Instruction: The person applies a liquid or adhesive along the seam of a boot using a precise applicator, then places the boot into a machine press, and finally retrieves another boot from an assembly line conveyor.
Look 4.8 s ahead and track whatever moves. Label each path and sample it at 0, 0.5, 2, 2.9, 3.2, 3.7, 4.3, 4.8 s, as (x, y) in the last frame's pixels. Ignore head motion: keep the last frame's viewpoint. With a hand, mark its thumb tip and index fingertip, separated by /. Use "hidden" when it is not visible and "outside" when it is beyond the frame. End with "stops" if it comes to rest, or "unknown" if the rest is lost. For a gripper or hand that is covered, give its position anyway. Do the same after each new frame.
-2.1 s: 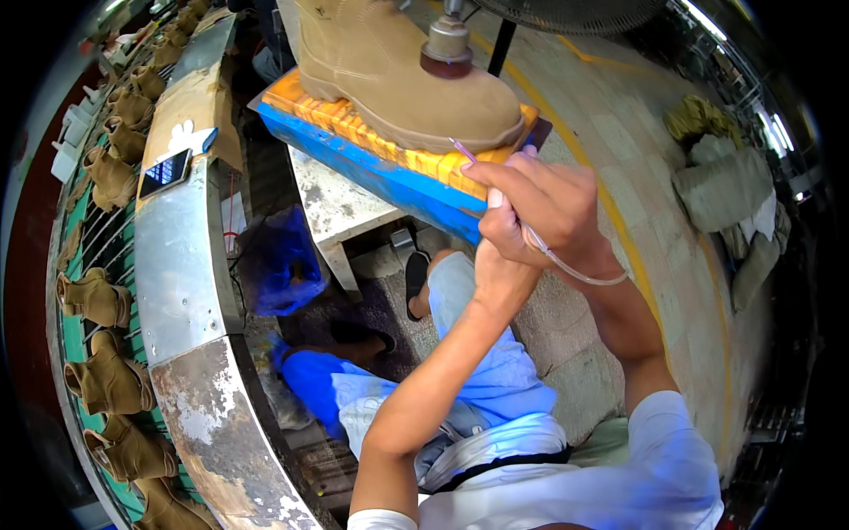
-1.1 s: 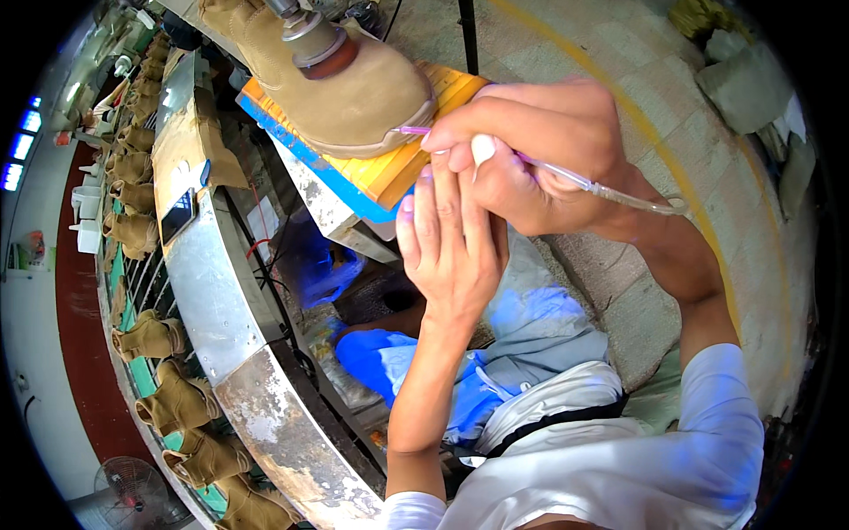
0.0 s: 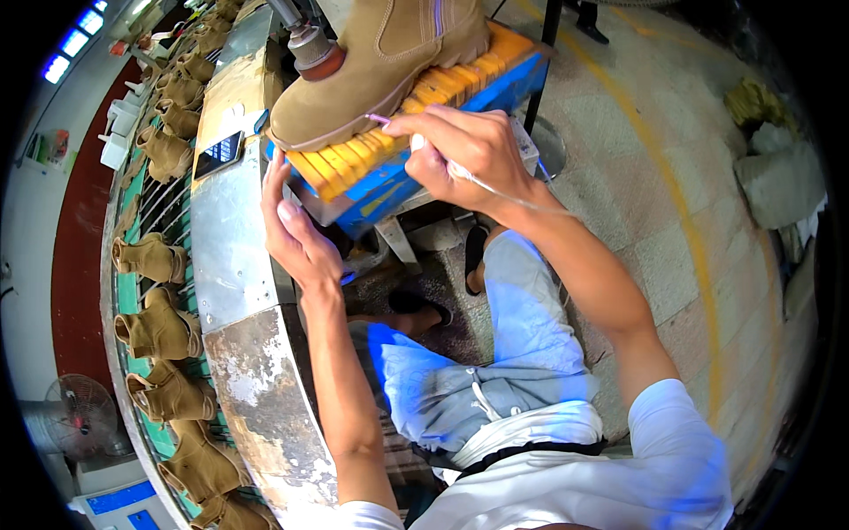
purple applicator pen with clear tube: (422, 146) (450, 97) (509, 124) (448, 106) (470, 100) (534, 109) hidden hidden
tan suede boot upper: (378, 60) (389, 36) (399, 52) (374, 41) (371, 39) (368, 47) (367, 41) (420, 25)
tan rubber sole: (391, 103) (390, 84) (417, 117) (388, 95) (392, 90) (409, 93) (413, 82) (407, 75)
yellow and blue rotating press platform: (411, 132) (420, 117) (426, 138) (402, 129) (402, 127) (403, 126) (415, 114) (416, 118)
left hand: (288, 195)/(286, 163) (343, 149)/(268, 128) (407, 233)/(409, 217) (288, 177)/(288, 161) (275, 173)/(281, 154) (266, 152)/(272, 138) (342, 223)/(326, 199) outside
right hand: (418, 143)/(397, 124) (448, 99)/(428, 79) (497, 115)/(472, 108) (447, 104)/(430, 86) (468, 97)/(450, 78) (535, 112)/(528, 97) (466, 145)/(453, 118) (449, 95)/(478, 54)

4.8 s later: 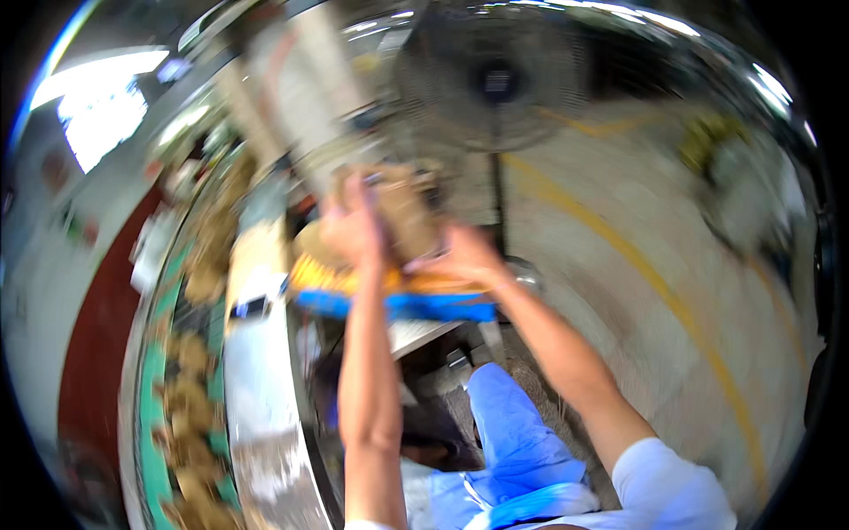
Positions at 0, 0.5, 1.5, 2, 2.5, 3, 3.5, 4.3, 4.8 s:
tan suede boot upper: (385, 219) (246, 396) (215, 322) (209, 332) (207, 310) (199, 286) (194, 298) stops
tan rubber sole: (382, 259) (377, 254) (393, 250) (388, 249) (389, 248) (405, 248) (403, 258) (391, 252) (390, 275)
tan suede boot with sole: (208, 299) (208, 299) (208, 299) (208, 299) (208, 299) (208, 299) (185, 321) (186, 329) (186, 329)
left hand: (354, 180)/(342, 188) (199, 364)/(214, 358) (251, 329)/(221, 327) (244, 345)/(221, 342) (241, 321)/(213, 316) (231, 283)/(206, 295) (223, 304)/(213, 318) (238, 290)/(228, 292) (278, 306)/(303, 312)
right hand: (411, 271)/(429, 232) (428, 272)/(437, 229) (433, 268)/(450, 224) (428, 270)/(450, 225) (429, 271)/(451, 227) (435, 271)/(464, 224) (431, 273)/(465, 228) (429, 272)/(451, 225) (436, 279)/(448, 237)

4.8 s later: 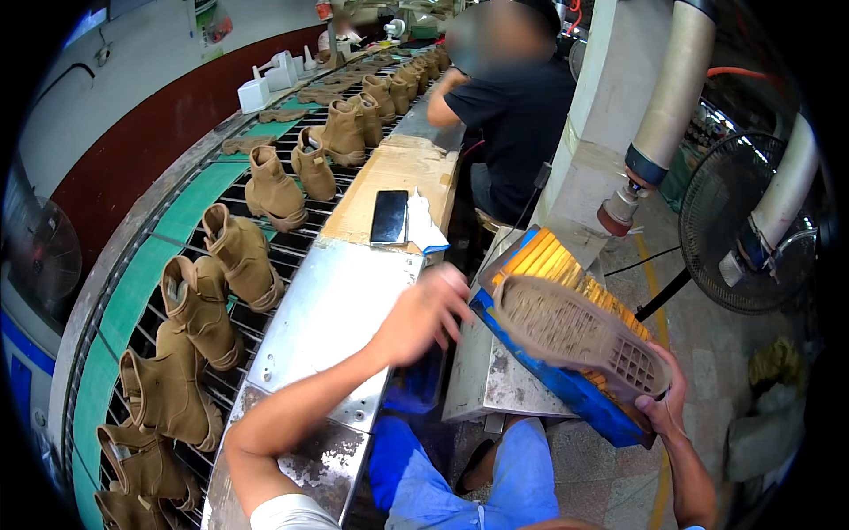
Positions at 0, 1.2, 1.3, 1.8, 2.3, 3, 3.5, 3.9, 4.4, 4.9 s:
tan rubber sole: (581, 337) (200, 185) stops
tan suede boot upper: (241, 254) (237, 247) (238, 245) (235, 241) (252, 334) (308, 358) (533, 474) (563, 480) (550, 503) (557, 510)
tan rubber sole: (269, 295) (269, 285) (272, 284) (271, 284) (297, 357) (297, 404) (473, 489) (510, 500) (511, 518) (511, 516)
left hand: (451, 278)/(465, 299) (261, 277)/(223, 273) (261, 264)/(227, 262) (256, 259)/(223, 262) (260, 360)/(235, 346) (261, 364)/(304, 354) (464, 495)/(491, 434) (512, 488)/(539, 470) (499, 492)/(529, 479) (531, 502)/(534, 484)
right hand: (641, 399)/(648, 345) (641, 386)/(634, 362) (644, 383)/(636, 361) (638, 382)/(633, 362) (567, 424)/(572, 396) (337, 417)/(356, 378) (551, 526)/(592, 475) (570, 526)/(599, 499) outside/(575, 514) outside/(582, 524)

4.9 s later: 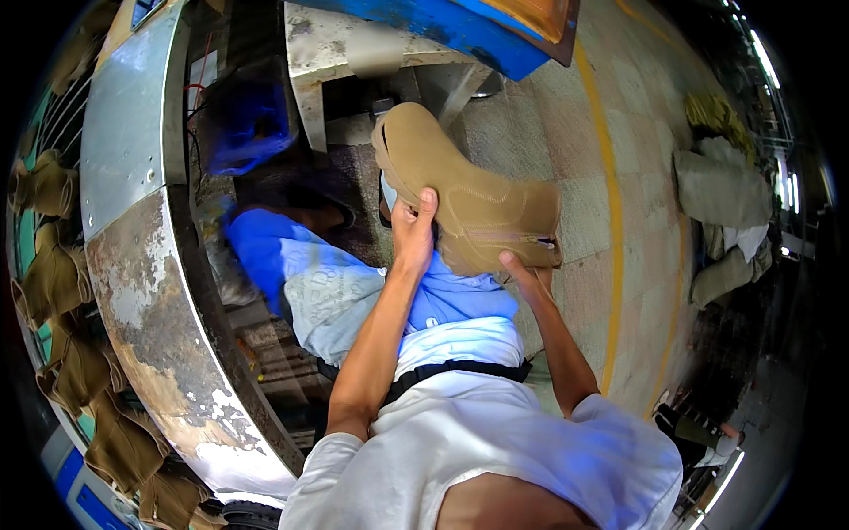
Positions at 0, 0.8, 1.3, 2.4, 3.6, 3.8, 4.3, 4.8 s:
tan suede boot upper: (471, 199) (459, 215) (449, 222) outside outside outside outside outside
tan rubber sole: (424, 225) (439, 257) (429, 263) outside outside outside outside outside
yellow and blue rotating press platform: (491, 26) (491, 26) (491, 26) (491, 26) (491, 26) (491, 26) (491, 26) (413, 2)
left hand: (425, 190)/(430, 173) (404, 178)/(390, 155) (379, 186)/(361, 147) unknown
right hand: (501, 255)/(520, 224) (493, 282)/(508, 248) (483, 288)/(498, 251) (504, 3)/outside outside outside outside (615, 60)/(598, 27)

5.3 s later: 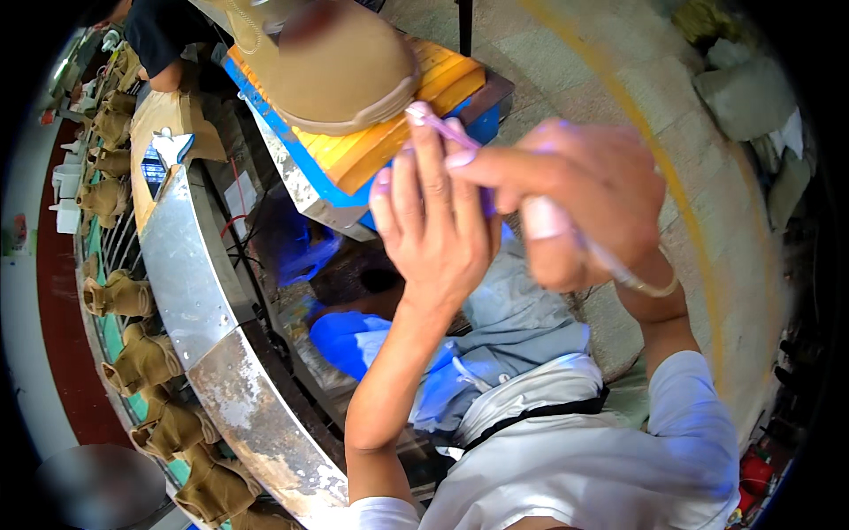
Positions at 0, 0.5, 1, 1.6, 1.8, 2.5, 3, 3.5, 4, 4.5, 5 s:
purple applicator pen with clear tube: (517, 185) (471, 150) (538, 120) (469, 145) (430, 171) (301, 116) (338, 71) (395, 50) (419, 74) (410, 97) hidden
tan suede boot upper: (325, 64) (340, 41) (339, 41) (297, 80) (282, 93) (254, 49) (267, 27) (277, 23) (275, 20) (263, 42) hidden
tan rubber sole: (348, 125) (348, 94) (352, 102) (351, 119) (329, 132) (275, 81) (279, 72) (289, 70) (313, 81) (304, 120) hidden
yellow and blue rotating press platform: (365, 132) (364, 115) (361, 121) (359, 127) (345, 135) (319, 109) (324, 98) (321, 104) (325, 105) (331, 137) hidden
left hand: (472, 176)/(446, 126) (535, 135)/(505, 80) (527, 151)/(497, 98) (387, 205)/(363, 164) (345, 226)/(330, 184) (208, 201)/(185, 187) (252, 163)/(173, 171) (240, 165)/(172, 163) (454, 174)/(441, 152) (311, 249)/(310, 232) (321, 142)/(323, 123)
right hand: (521, 186)/(473, 156) (470, 141)/(431, 119) (501, 91)/(462, 80) (439, 121)/(394, 120) (408, 149)/(369, 142) (296, 112)/(273, 105) (338, 70)/(312, 58) (397, 48)/(373, 38) (399, 66)/(386, 59) (371, 98)/(349, 96) (340, 128)/(333, 111)

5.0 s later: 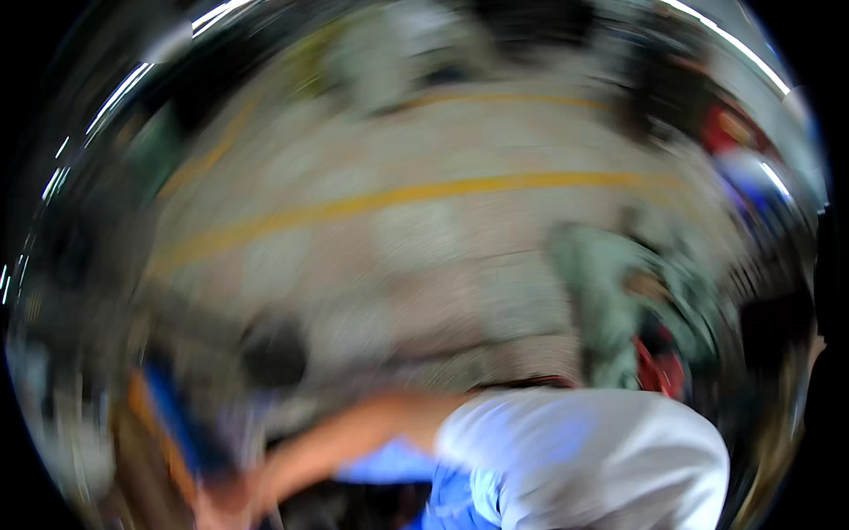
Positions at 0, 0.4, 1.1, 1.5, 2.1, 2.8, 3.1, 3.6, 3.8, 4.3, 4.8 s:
purple applicator pen with clear tube: hidden hidden (190, 514) (190, 499) hidden hidden (239, 363) hidden hidden hidden hidden
tan suede boot upper: hidden hidden (145, 501) (145, 496) (144, 440) hidden hidden hidden hidden hidden hidden
tan rubber sole: hidden hidden (175, 495) (178, 489) hidden hidden hidden hidden hidden hidden (165, 529)
yellow and blue rotating press platform: hidden hidden (207, 495) (213, 493) (200, 458) hidden hidden hidden hidden hidden outside
left hand: outside/(220, 521) (211, 489)/(197, 477) outside outside outside (216, 341)/(217, 336) (199, 380)/(203, 375) (181, 421)/(189, 415) (180, 432)/(189, 426) (168, 466)/(179, 461) unknown
right hand: outside/(210, 525) (211, 529)/(201, 524) (189, 517)/(175, 518) (189, 496)/(169, 496) (203, 420)/(188, 408) (231, 356)/(205, 360) (243, 382)/(224, 382) (190, 526)/(169, 509) (191, 520)/(172, 502) (170, 515)/(151, 492) (181, 499)/(139, 455)

